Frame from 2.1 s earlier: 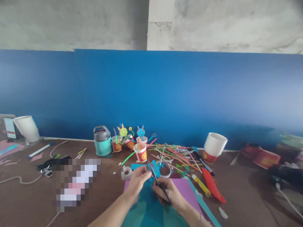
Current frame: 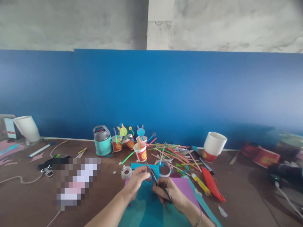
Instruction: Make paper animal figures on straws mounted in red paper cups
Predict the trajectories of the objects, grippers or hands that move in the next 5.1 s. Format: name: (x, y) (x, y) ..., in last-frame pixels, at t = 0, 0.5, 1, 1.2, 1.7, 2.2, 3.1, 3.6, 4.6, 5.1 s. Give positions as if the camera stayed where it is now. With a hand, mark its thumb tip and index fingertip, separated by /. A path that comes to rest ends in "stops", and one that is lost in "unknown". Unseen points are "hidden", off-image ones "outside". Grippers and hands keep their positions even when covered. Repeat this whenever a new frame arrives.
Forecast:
black-handled scissors: (158, 184) (158, 184) (162, 181) (162, 180) (160, 183) (162, 178) (153, 189) stops
small blue paper cutout: (150, 175) (150, 176) (152, 178) (146, 183) (147, 185) (151, 182) (146, 182) stops
left hand: (151, 175)/(149, 179) (151, 175)/(148, 178) (151, 180)/(147, 185) (145, 189)/(144, 186) (150, 185)/(146, 188) (151, 182)/(145, 188) (146, 175)/(143, 185) stops
right hand: (151, 187)/(155, 192) (150, 187)/(154, 190) (153, 178)/(156, 179) (154, 179)/(157, 181) (152, 183)/(156, 184) (154, 178)/(155, 178) (143, 191)/(146, 192) (143, 192)/(147, 194) (144, 191)/(149, 195) (145, 189)/(150, 196)

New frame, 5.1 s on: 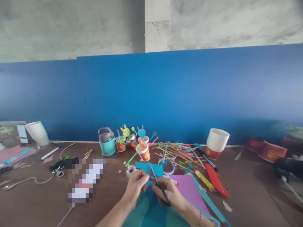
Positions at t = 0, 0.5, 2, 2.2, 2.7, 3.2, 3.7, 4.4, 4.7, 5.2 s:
left hand: (150, 173)/(146, 181) (149, 173)/(146, 181) (153, 182)/(147, 190) (155, 183)/(149, 189) (153, 175)/(150, 182) (148, 173)/(147, 178) (147, 173)/(147, 177) (148, 173)/(147, 180) (150, 173)/(149, 181) (150, 174)/(150, 181)
right hand: (150, 186)/(155, 192) (150, 186)/(155, 192) (152, 182)/(153, 182) (152, 183)/(156, 185) (151, 182)/(155, 183) (148, 192)/(152, 195) stops

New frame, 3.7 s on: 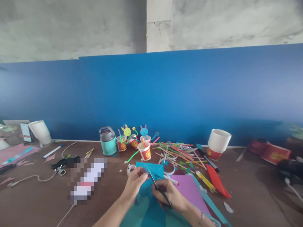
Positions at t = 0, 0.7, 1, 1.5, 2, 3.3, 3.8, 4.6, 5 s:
black-handled scissors: (158, 188) (158, 188) (158, 187) (158, 187) (157, 187) (159, 184) (164, 178) (156, 188) (156, 188)
small blue paper cutout: (149, 176) (150, 176) (149, 175) (149, 176) (150, 178) (152, 191) (155, 180) (151, 176) (151, 176)
left hand: (148, 173)/(148, 177) (149, 173)/(148, 179) (150, 173)/(149, 181) (150, 174)/(150, 181) (151, 176)/(152, 182) (153, 196)/(150, 201) (159, 182)/(155, 183) (151, 173)/(148, 181) (152, 174)/(147, 181)
right hand: (149, 192)/(154, 195) (149, 192)/(155, 195) (149, 193)/(154, 194) (149, 193)/(153, 194) (149, 193)/(154, 195) (150, 187)/(153, 188) (154, 178)/(158, 181) (148, 190)/(151, 191) (148, 190)/(151, 190)

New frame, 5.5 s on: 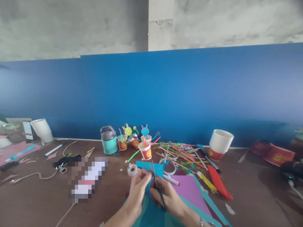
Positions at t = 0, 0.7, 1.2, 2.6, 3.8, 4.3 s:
black-handled scissors: (157, 188) (158, 187) (158, 186) (167, 176) (159, 190) (165, 178)
small blue paper cutout: (152, 176) (152, 177) (151, 176) (149, 180) (148, 182) (148, 182)
left hand: (152, 173)/(148, 181) (152, 173)/(149, 180) (151, 173)/(147, 179) (148, 178)/(150, 181) (144, 183)/(146, 181) (145, 183)/(148, 185)
right hand: (149, 190)/(152, 191) (148, 187)/(154, 192) (148, 188)/(155, 193) (160, 173)/(162, 176) (155, 190)/(152, 183) (160, 178)/(160, 170)

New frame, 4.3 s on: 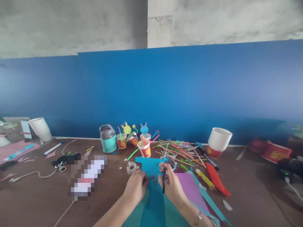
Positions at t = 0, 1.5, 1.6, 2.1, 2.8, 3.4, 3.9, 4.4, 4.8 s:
black-handled scissors: (164, 175) (165, 174) (165, 175) (165, 175) (172, 171) (166, 180) (173, 188) (175, 188) (175, 195)
small blue paper cutout: (147, 180) (144, 176) (144, 176) (143, 175) (144, 174) (146, 173) (145, 175) (145, 178) (145, 180)
left hand: (144, 181)/(147, 182) (143, 179)/(144, 179) (142, 178)/(143, 181) (136, 173)/(141, 172) (139, 178)/(145, 174) (142, 178)/(149, 172) (140, 185)/(142, 179) (142, 173)/(146, 175) (142, 170)/(143, 167)
right hand: (159, 176)/(159, 167) (158, 174)/(159, 169) (158, 174)/(159, 169) (158, 175)/(159, 169) (164, 167)/(166, 165) (165, 185)/(166, 180) (174, 201)/(173, 185) (176, 200)/(174, 184) (179, 192)/(171, 184)

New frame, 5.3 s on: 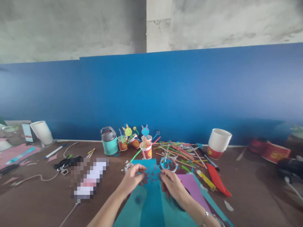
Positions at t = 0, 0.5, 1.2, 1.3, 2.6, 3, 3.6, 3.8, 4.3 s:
large thin white tape roll: (168, 165) (168, 165) (168, 165) (168, 165) (168, 165) (168, 165) (164, 164) (162, 167) (161, 170)
left hand: (145, 175)/(146, 171) (140, 183)/(142, 180) (141, 180)/(143, 176) (139, 175)/(141, 174) (150, 187)/(153, 185) (152, 181)/(154, 184) (151, 178)/(155, 167) (152, 182)/(156, 167) (154, 179)/(154, 180)
right hand: (160, 173)/(162, 181) (160, 189)/(160, 193) (161, 189)/(157, 188) (161, 189)/(157, 188) (157, 186)/(156, 184) (178, 172)/(171, 173) (163, 173)/(163, 177) (160, 177)/(160, 183) (159, 178)/(156, 184)

